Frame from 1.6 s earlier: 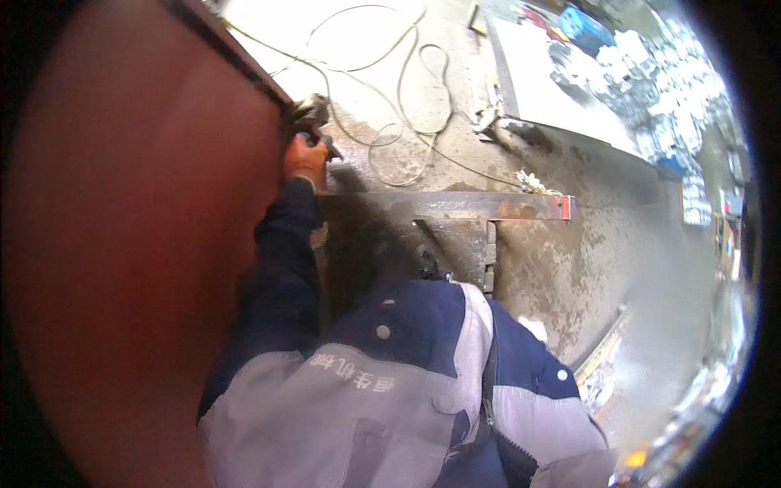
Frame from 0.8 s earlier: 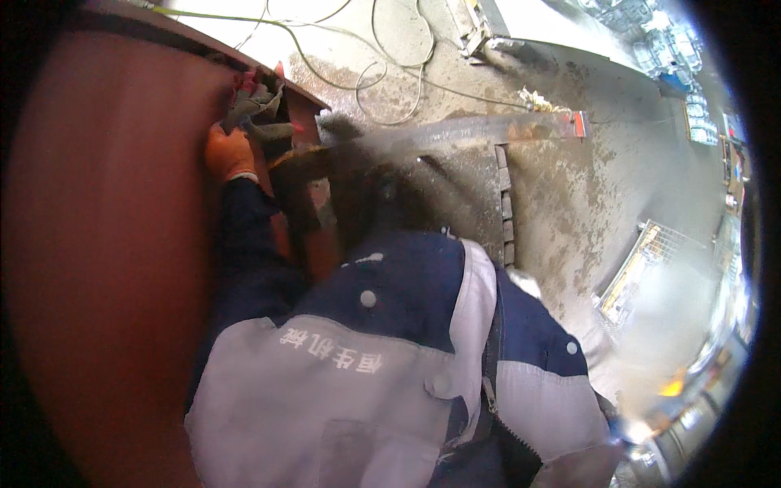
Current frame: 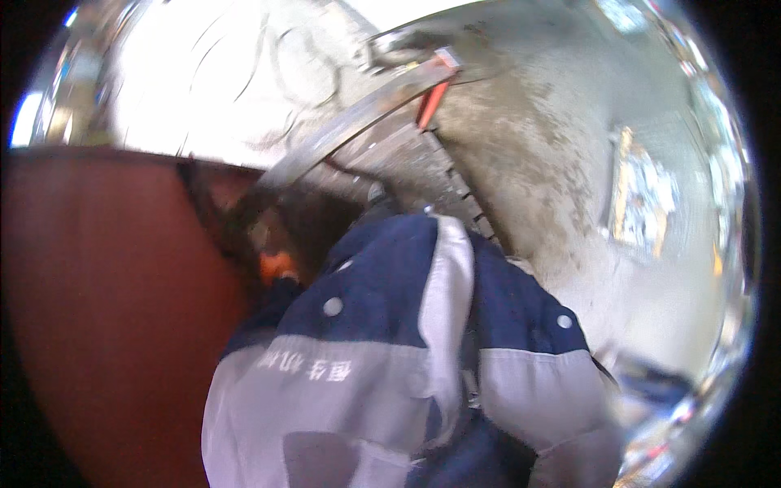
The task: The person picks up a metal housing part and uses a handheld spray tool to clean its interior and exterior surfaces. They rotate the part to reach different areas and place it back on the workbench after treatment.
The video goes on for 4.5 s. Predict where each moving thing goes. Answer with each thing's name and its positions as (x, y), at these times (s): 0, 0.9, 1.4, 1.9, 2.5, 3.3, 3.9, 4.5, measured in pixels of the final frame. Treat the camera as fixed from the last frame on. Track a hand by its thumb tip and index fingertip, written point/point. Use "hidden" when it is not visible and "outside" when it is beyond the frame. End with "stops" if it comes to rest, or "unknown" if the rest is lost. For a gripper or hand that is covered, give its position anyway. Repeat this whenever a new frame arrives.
orange air spray gun with long nozzle: hidden hidden hidden hidden hidden hidden (53, 114) (43, 144)
dirty gray-brown rag: (262, 229) (444, 70) (434, 64) (443, 70) (442, 65) (421, 59) stops
left hand: (278, 246)/(269, 247) (440, 63)/(427, 53) (425, 56)/(410, 48) (431, 47)/(423, 52) (429, 51)/(422, 59) (425, 82)/(416, 91) (420, 86)/(423, 95) (338, 56)/(345, 58)
right hand: (501, 261)/(498, 258) (487, 276)/(486, 274) (540, 258)/(537, 260) (552, 150)/(550, 155) (508, 52)/(512, 56) outside/(366, 2) (186, 46)/(185, 57) (61, 161)/(61, 172)

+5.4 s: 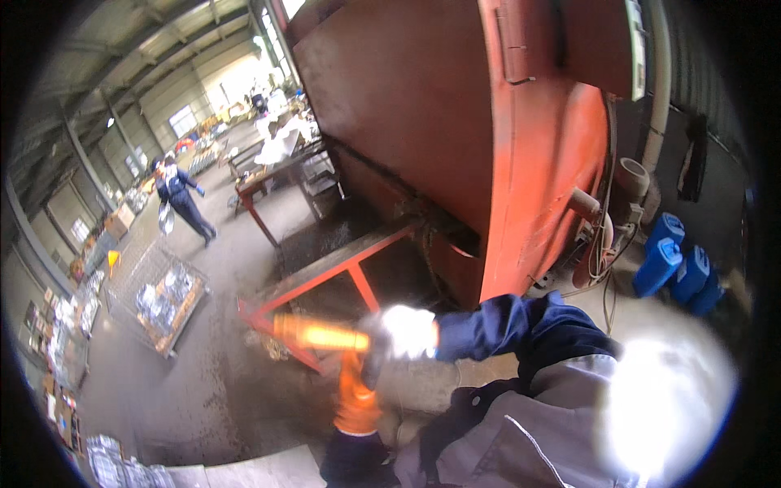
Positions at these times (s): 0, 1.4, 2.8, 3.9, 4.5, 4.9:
orange air spray gun with long nozzle: (323, 334) (534, 422) outside hidden hidden hidden
left hand: (373, 362)/(364, 344) (545, 379)/(533, 372) outside unknown

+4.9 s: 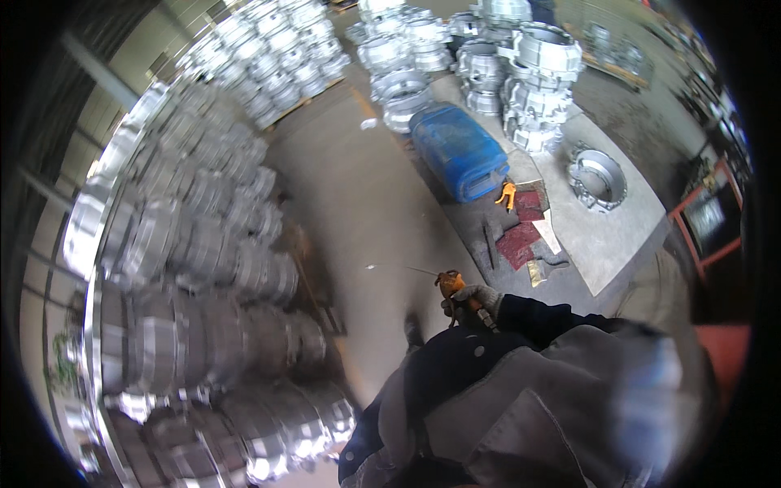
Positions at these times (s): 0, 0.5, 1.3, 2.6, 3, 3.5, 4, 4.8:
orange air spray gun with long nozzle: (451, 285) (475, 230) (531, 243) (520, 193) (553, 164) (525, 164) (496, 137) (467, 122)
silver cast metal housing: (482, 61) (482, 61) (484, 62) (480, 43) (482, 126) (474, 156) stops
left hand: (365, 399)/(363, 395) (327, 297)/(328, 294) (493, 79)/(486, 54) outside/(462, 1) (466, 80)/(464, 83) (461, 144)/(457, 143) (455, 147)/(453, 144) (454, 147)/(455, 145)
right hand: (457, 298)/(446, 303) (473, 240)/(462, 241) (522, 245)/(521, 238) (505, 192)/(508, 192) (540, 171)/(537, 169) (535, 159)/(524, 166) (488, 131)/(487, 154) (468, 116)/(470, 146)

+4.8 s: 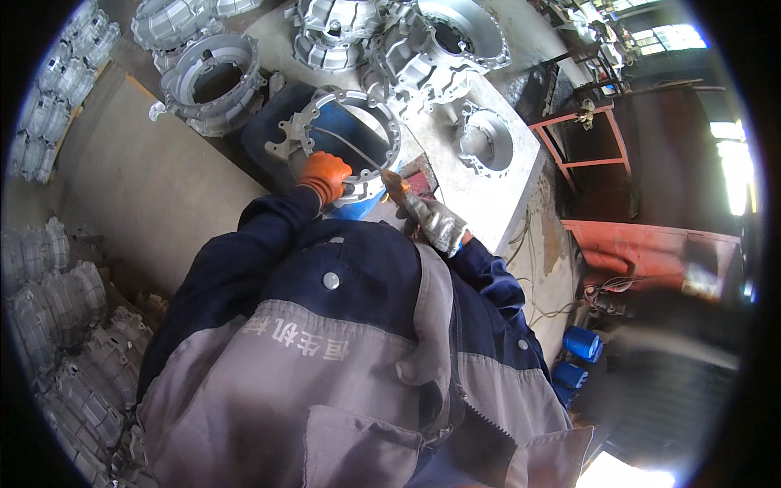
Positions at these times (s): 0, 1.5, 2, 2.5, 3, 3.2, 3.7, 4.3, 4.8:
orange air spray gun with long nozzle: (395, 187) (460, 232) (467, 322) (328, 404) (477, 309) (486, 315) (485, 300) (459, 232) (459, 241)
silver cast metal housing: (342, 140) (346, 144) (350, 145) (339, 146) (404, 139) (408, 158) (334, 129) (318, 117) (319, 120)
left hand: (343, 185)/(342, 178) (343, 184)/(338, 176) (353, 132)/(351, 141) (353, 83)/(354, 101) (396, 70)/(394, 95) (428, 91)/(433, 112) (328, 61)/(332, 60) (312, 48)/(322, 40) (329, 53)/(332, 48)
right hand: (409, 193)/(402, 220) (469, 244)/(454, 263) (450, 320)/(448, 324) (314, 386)/(317, 390) (465, 311)/(452, 312) (485, 324)/(466, 315) (487, 315)/(471, 295) (469, 246)/(435, 241) (468, 258)/(438, 253)

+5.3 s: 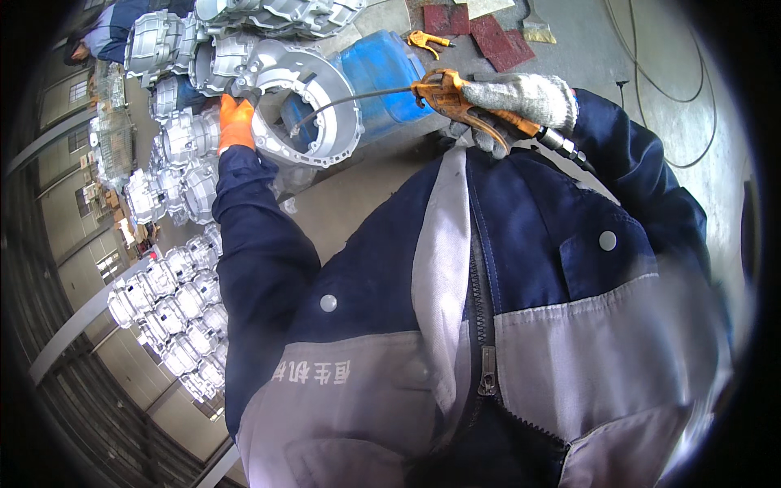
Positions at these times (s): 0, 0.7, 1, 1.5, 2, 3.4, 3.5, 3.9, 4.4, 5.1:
orange air spray gun with long nozzle: (447, 94) (446, 119) (442, 119) (388, 67) (379, 40) (405, 54) (401, 55) (405, 57) (426, 78) (435, 108)
left hand: (259, 90)/(238, 79) (256, 90)/(235, 84) (256, 87)/(238, 83) (245, 91)/(234, 94) (247, 96)/(240, 95) (247, 94)/(242, 92) (247, 95)/(242, 93) (246, 96)/(239, 93) stops
right hand: (466, 88)/(466, 123) (465, 116)/(470, 145) (456, 121)/(462, 141) (413, 68)/(411, 95) (376, 42)/(386, 66) (399, 49)/(403, 69) (395, 51)/(403, 71) (401, 56)/(409, 75) (419, 71)/(427, 93) (434, 106)/(442, 133)

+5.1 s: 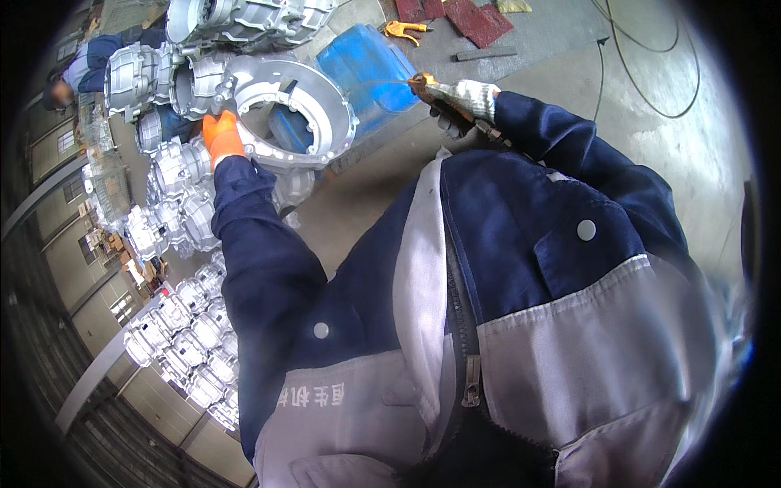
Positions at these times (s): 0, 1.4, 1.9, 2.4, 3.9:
orange air spray gun with long nozzle: (427, 89) (453, 141) (365, 91) (407, 76) outside
silver cast metal housing: (290, 115) (287, 112) (291, 113) (289, 111) (273, 115)
left hand: (228, 110)/(218, 113) (203, 102)/(216, 109) (219, 108)/(213, 110) (241, 103)/(228, 101) (227, 110)/(216, 112)
right hand: (425, 87)/(438, 114) (483, 157)/(467, 151) (377, 114)/(385, 104) (403, 77)/(428, 94) outside/(341, 4)

